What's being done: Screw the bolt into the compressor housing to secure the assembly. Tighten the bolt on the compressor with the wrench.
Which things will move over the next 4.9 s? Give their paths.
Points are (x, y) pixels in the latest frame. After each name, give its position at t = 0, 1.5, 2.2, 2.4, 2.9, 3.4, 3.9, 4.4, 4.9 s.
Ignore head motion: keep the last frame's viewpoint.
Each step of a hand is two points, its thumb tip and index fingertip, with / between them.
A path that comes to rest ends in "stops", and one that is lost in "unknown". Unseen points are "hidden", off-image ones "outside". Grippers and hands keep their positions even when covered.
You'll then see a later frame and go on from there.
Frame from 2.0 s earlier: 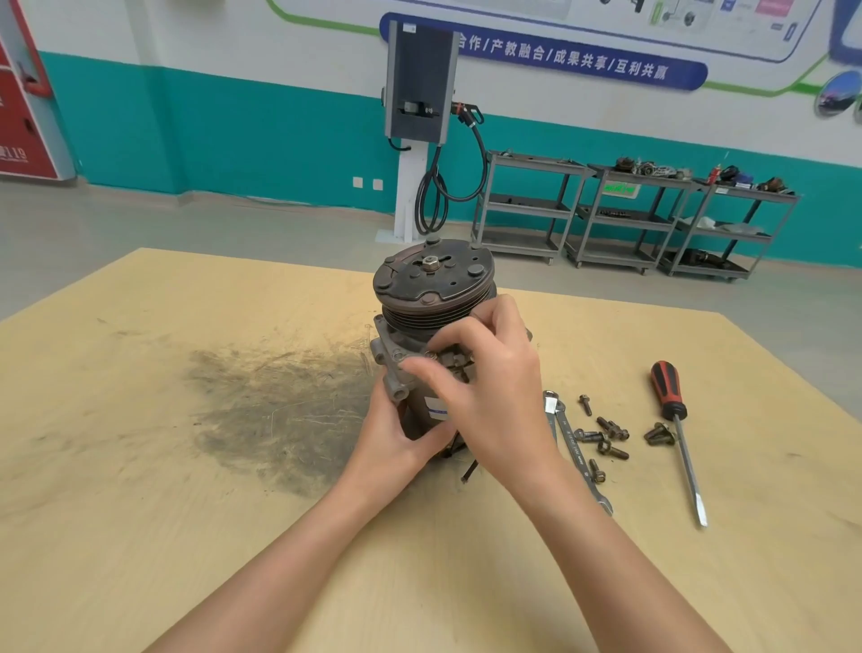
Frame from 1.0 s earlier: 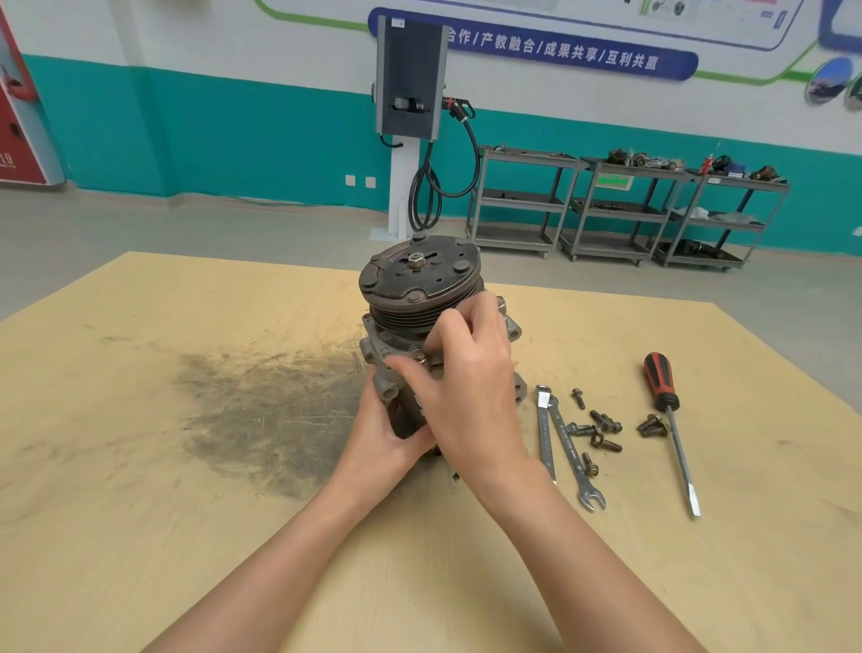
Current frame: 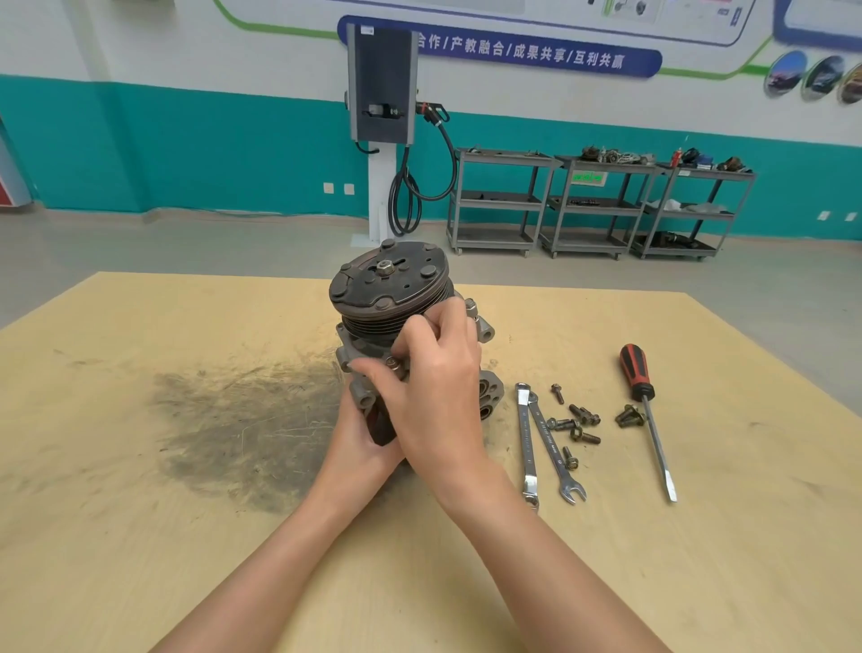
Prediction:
open-end wrench: (552, 447) (552, 447) (532, 407) (534, 410) (574, 413) (596, 272) (564, 274) (516, 251) (484, 253)
right hand: (357, 357)/(401, 354) (378, 359)/(402, 345) (545, 433)/(540, 417) (557, 430)/(543, 412) (575, 410)/(566, 388) (582, 272)/(584, 244) (578, 256)/(548, 268) (514, 234)/(499, 260) (475, 244)/(475, 262)

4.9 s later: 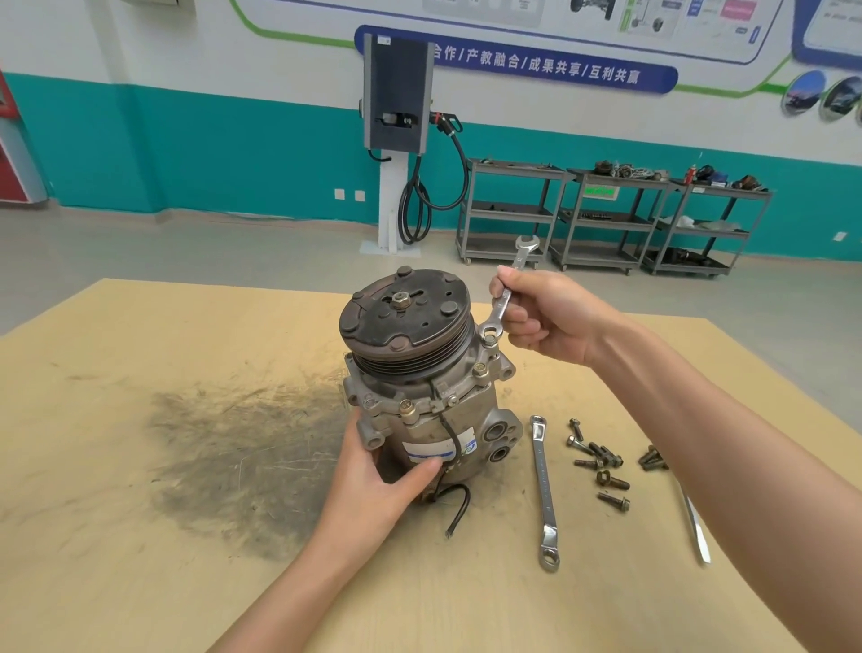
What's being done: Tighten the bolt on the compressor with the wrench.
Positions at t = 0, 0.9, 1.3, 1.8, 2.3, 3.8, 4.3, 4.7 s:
open-end wrench: (509, 287) (561, 373) (558, 284) (519, 283) (577, 315) (571, 314) (588, 326) (525, 390)
right hand: (496, 272)/(496, 293) (507, 340)/(505, 351) (559, 259)/(534, 289) (510, 260)/(505, 291) (565, 294)/(534, 320) (559, 289)/(531, 319) (553, 305)/(540, 327) (489, 342)/(490, 355)

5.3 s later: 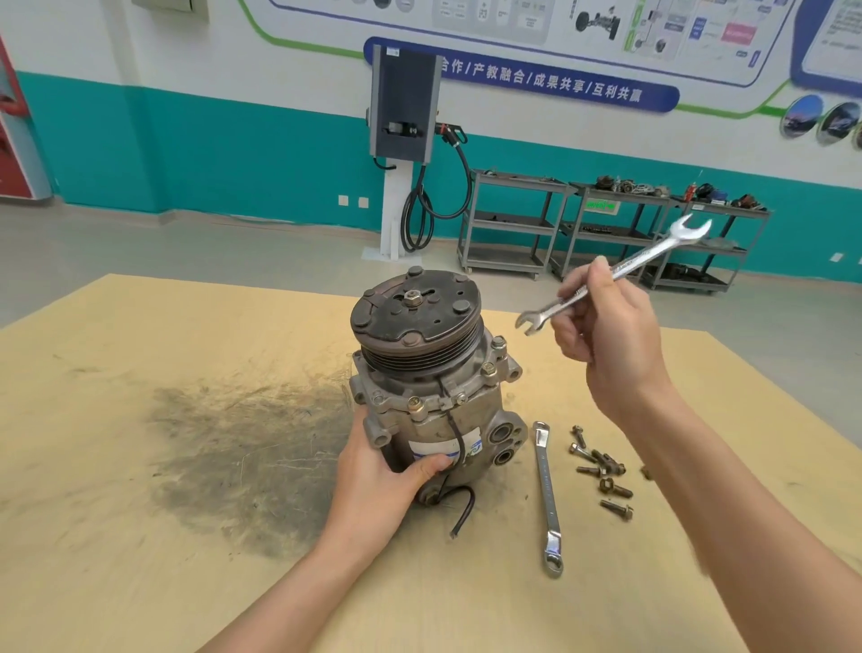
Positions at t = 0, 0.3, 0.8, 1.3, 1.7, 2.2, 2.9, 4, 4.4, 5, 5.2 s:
open-end wrench: (609, 276) (585, 309) (571, 315) (520, 431) (598, 304) (578, 339) (568, 314) (552, 320) (599, 363) (569, 421) (574, 425)
right hand: (597, 262)/(564, 294) (560, 296)/(535, 332) (546, 301)/(528, 337) (471, 378)/(479, 385) (568, 292)/(533, 333) (544, 318)/(520, 353) (545, 298)/(520, 337) (532, 303)/(502, 342) (544, 336)/(521, 362) (502, 366)/(499, 367) (512, 371)/(499, 371)

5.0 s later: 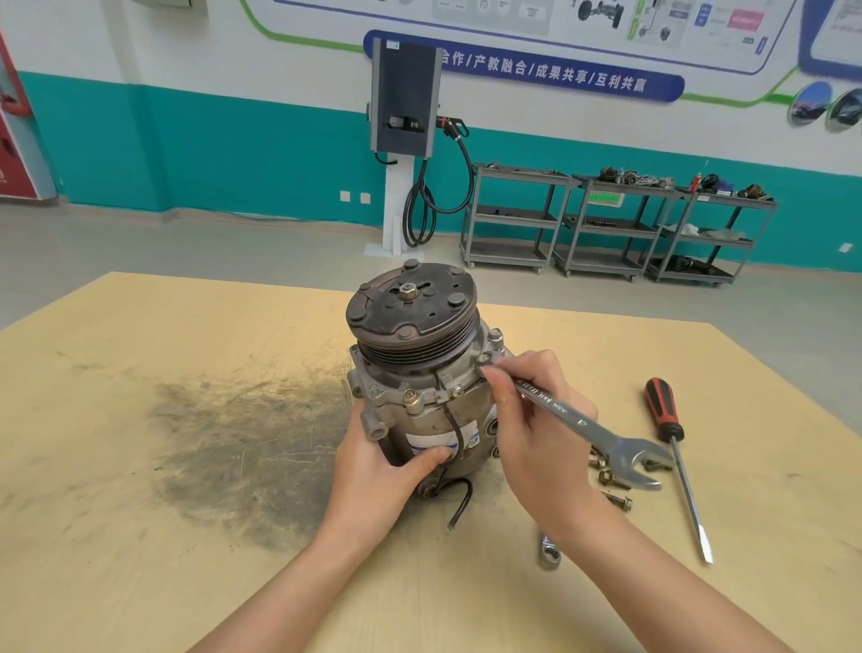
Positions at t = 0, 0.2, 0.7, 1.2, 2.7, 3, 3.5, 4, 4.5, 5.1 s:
open-end wrench: (563, 412) (568, 416) (401, 302) (368, 312) (550, 288) (611, 316) (545, 322) (558, 431) (559, 328) (577, 407)
brass-colored hex bolt: (412, 399) (412, 399) (412, 399) (412, 399) (412, 399) (412, 399) (492, 367) stops
left hand: (443, 452)/(407, 397) (443, 451)/(406, 399) (445, 450)/(405, 402) (445, 451)/(405, 401) (439, 441)/(382, 388) (435, 436)/(384, 387) (432, 433)/(383, 387) stops
right hand: (496, 358)/(493, 360) (506, 362)/(494, 363) (307, 302)/(393, 246) (335, 316)/(387, 269) (476, 264)/(473, 256) (591, 285)/(562, 313) (545, 276)/(525, 334) (546, 358)/(508, 400) (566, 284)/(526, 342) (564, 346)/(512, 384)

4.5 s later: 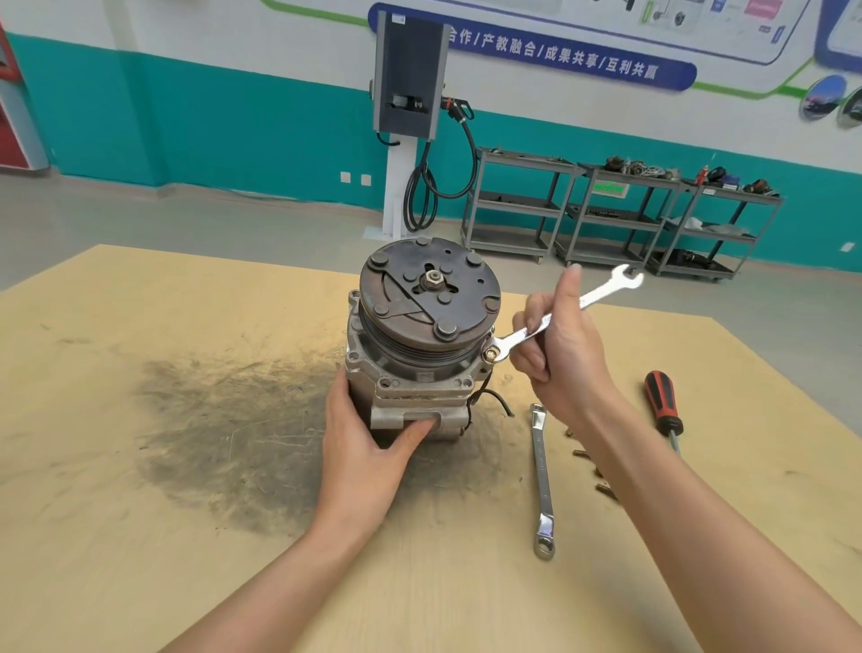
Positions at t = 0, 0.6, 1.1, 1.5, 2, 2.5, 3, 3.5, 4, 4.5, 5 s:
open-end wrench: (563, 314) (581, 397) (544, 303) (594, 391) (570, 307) (552, 304) (595, 354) (640, 308) (628, 487) (631, 516) (629, 520)
right hand: (572, 268)/(529, 327) (570, 331)/(513, 370) (541, 258)/(520, 325) (578, 333)/(531, 367) (573, 262)/(532, 325) (544, 262)/(526, 324) (585, 310)/(527, 352) (622, 252)/(565, 334) (581, 471)/(605, 503) (586, 496)/(613, 501) (423, 316)/(481, 218)

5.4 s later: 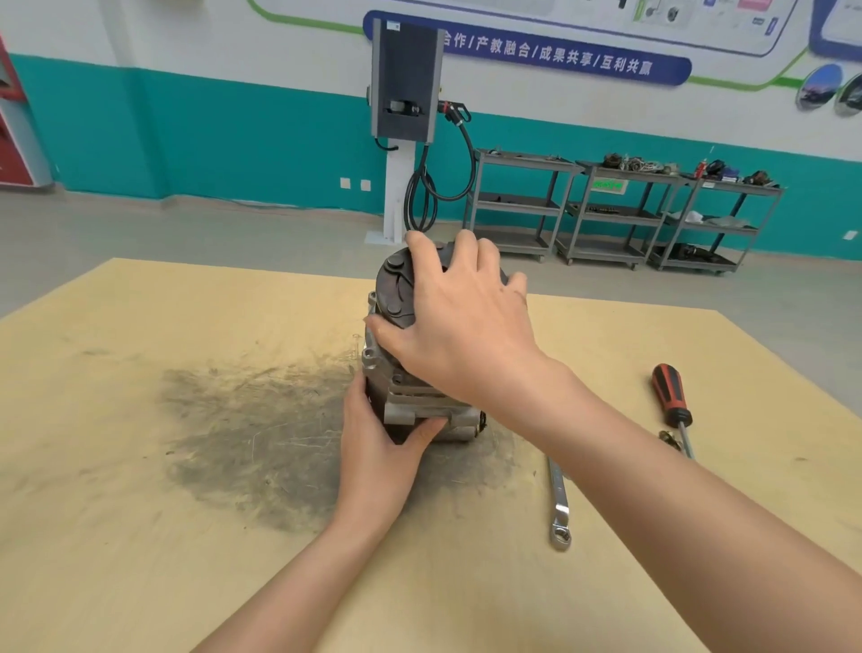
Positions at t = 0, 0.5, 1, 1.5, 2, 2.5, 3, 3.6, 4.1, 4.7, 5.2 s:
dark hex bolt: hidden hidden hidden hidden (614, 470) (567, 413) (503, 345) stops
left hand: (440, 414)/(386, 371) (455, 418)/(365, 351) (445, 429)/(350, 348) (442, 432)/(358, 349) stops
right hand: (364, 311)/(414, 231) (396, 335)/(393, 245) (453, 302)/(423, 221) (596, 441)/(594, 439) (619, 470)/(603, 462) (570, 418)/(567, 418) (501, 343)/(512, 341) (502, 343)/(507, 341) (503, 347)/(502, 340) (494, 341)/(509, 344) (500, 336)/(506, 336)

